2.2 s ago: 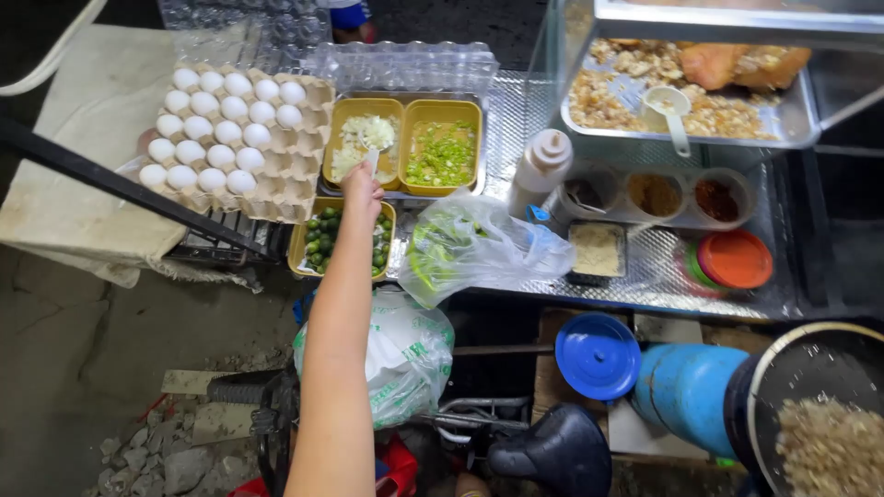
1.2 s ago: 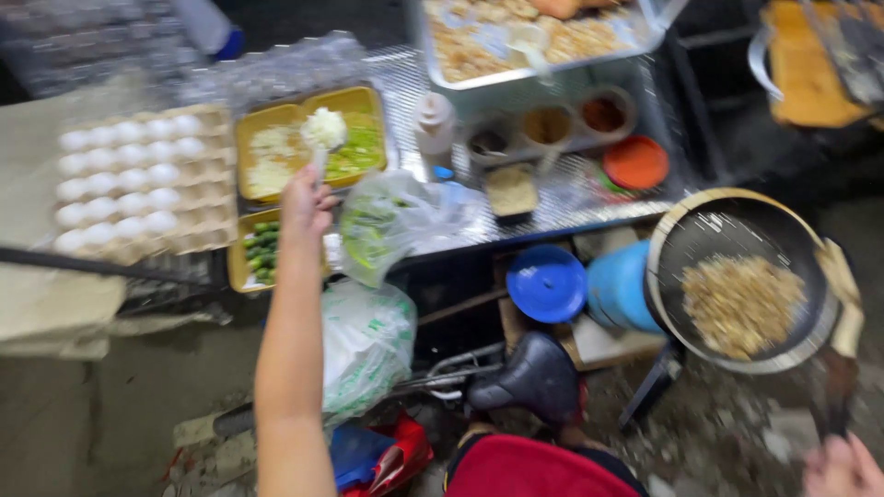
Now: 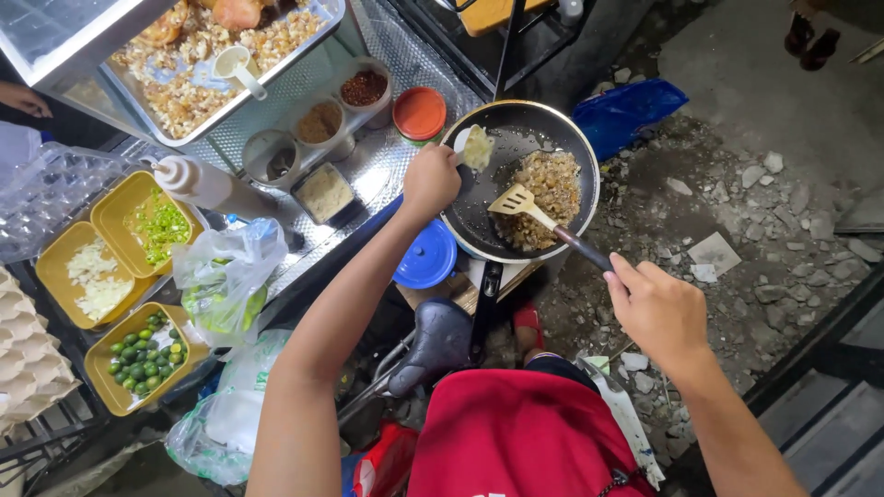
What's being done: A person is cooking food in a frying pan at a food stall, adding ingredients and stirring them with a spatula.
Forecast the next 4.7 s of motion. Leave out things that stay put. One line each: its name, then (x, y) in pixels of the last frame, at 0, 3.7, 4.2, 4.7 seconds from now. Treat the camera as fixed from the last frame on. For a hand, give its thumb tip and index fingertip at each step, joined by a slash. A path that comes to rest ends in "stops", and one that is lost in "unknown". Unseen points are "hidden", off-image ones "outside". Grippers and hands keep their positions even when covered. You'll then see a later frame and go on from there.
small white plastic scoop: (470, 148) (74, 265) (299, 208) (459, 165)
slotted spatula with dark handle: (548, 222) hidden (597, 177) (563, 204)
left hand: (451, 158)/(453, 162) (92, 294)/(93, 282) (286, 251)/(297, 245) (440, 208)/(447, 190)

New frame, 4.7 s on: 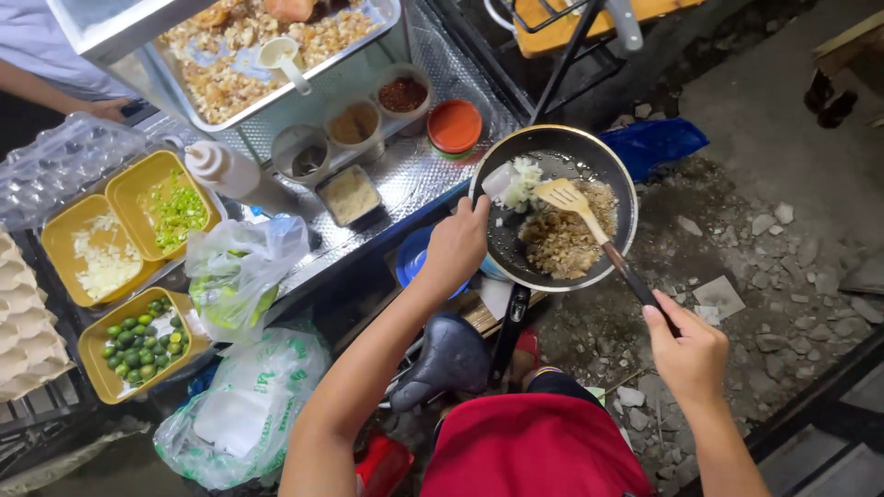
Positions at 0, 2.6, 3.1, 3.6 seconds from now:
small white plastic scoop: (499, 184) (108, 263) (125, 255) (108, 251)
left hand: (474, 225)/(482, 208) (113, 278)/(120, 272) (124, 283)/(130, 276) (113, 278)/(119, 268)

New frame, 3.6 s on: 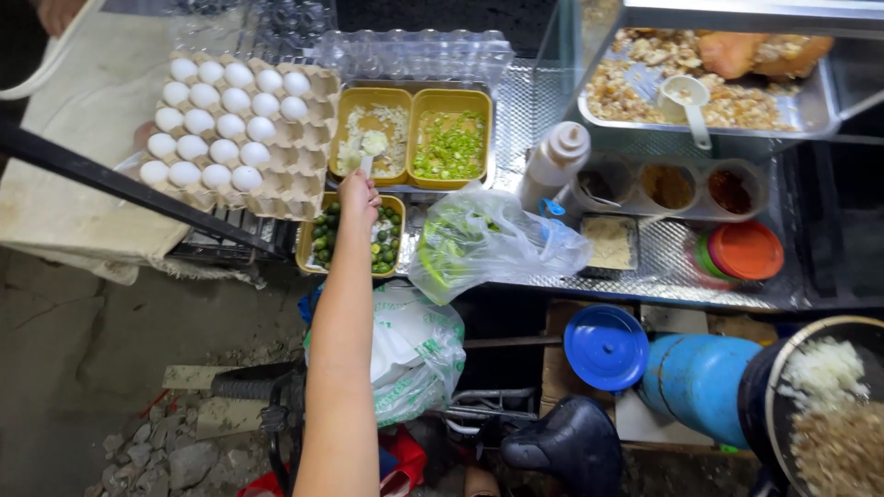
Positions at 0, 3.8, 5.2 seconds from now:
small white plastic scoop: (372, 148) (378, 175) (379, 173)
left hand: (358, 171)/(366, 166) (383, 194)/(386, 197) outside

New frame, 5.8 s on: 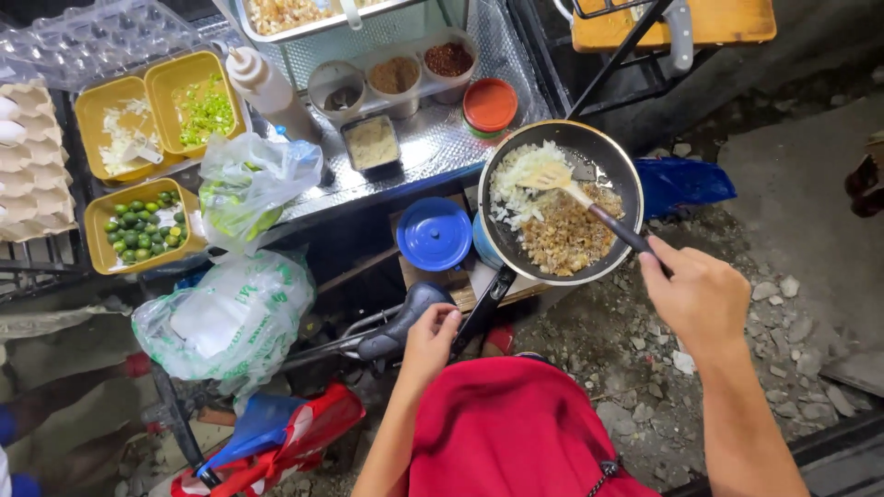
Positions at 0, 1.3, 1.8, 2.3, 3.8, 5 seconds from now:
white measuring cup: (351, 14) outside outside outside outside outside
slotted spatula with dark handle: (587, 204) hidden hidden (573, 162) outside outside
left hand: (457, 312)/(460, 312) outside outside outside outside outside

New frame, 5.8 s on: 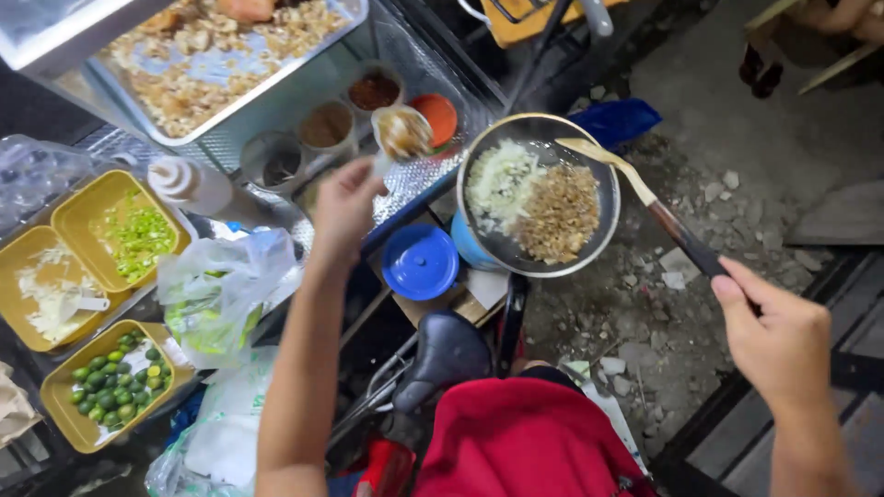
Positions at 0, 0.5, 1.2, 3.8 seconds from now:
white measuring cup: (401, 135) (507, 236) (533, 225) (516, 253)
slotted spatula with dark handle: (646, 197) (646, 261) (620, 261) (631, 247)
left hand: (381, 181)/(388, 162) (508, 284)/(512, 272) (519, 293)/(530, 278) (531, 313)/(521, 316)
right hand: (720, 280)/(725, 258) (713, 332)/(711, 313) (692, 308)/(689, 285) (668, 294)/(667, 279)

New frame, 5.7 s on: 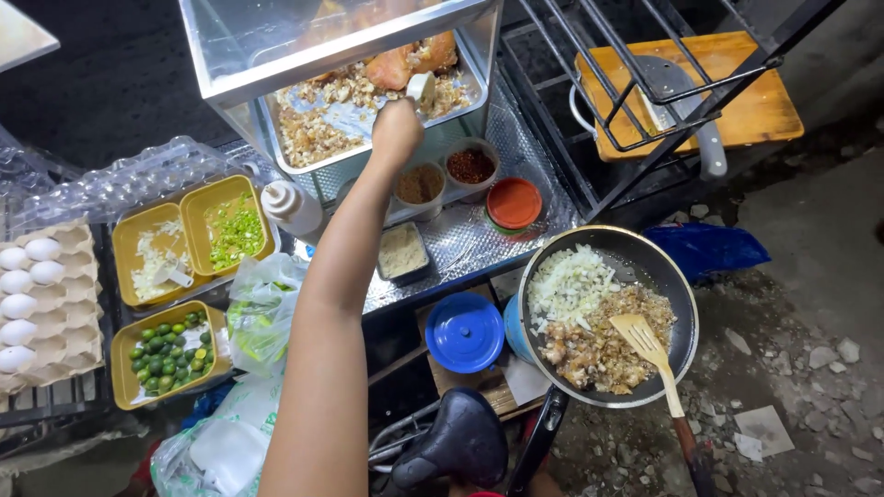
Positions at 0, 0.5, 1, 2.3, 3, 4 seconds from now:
white measuring cup: (420, 90) (443, 94) (432, 85) (662, 333) (401, 164) (391, 161)
slotted spatula with dark handle: hidden hidden (681, 414) (689, 413) (639, 417) (661, 374)
left hand: (410, 120)/(413, 117) (413, 105)/(428, 109) (404, 112)/(400, 108) (595, 343)/(608, 331) (379, 190)/(388, 187) (528, 428)/(508, 415)

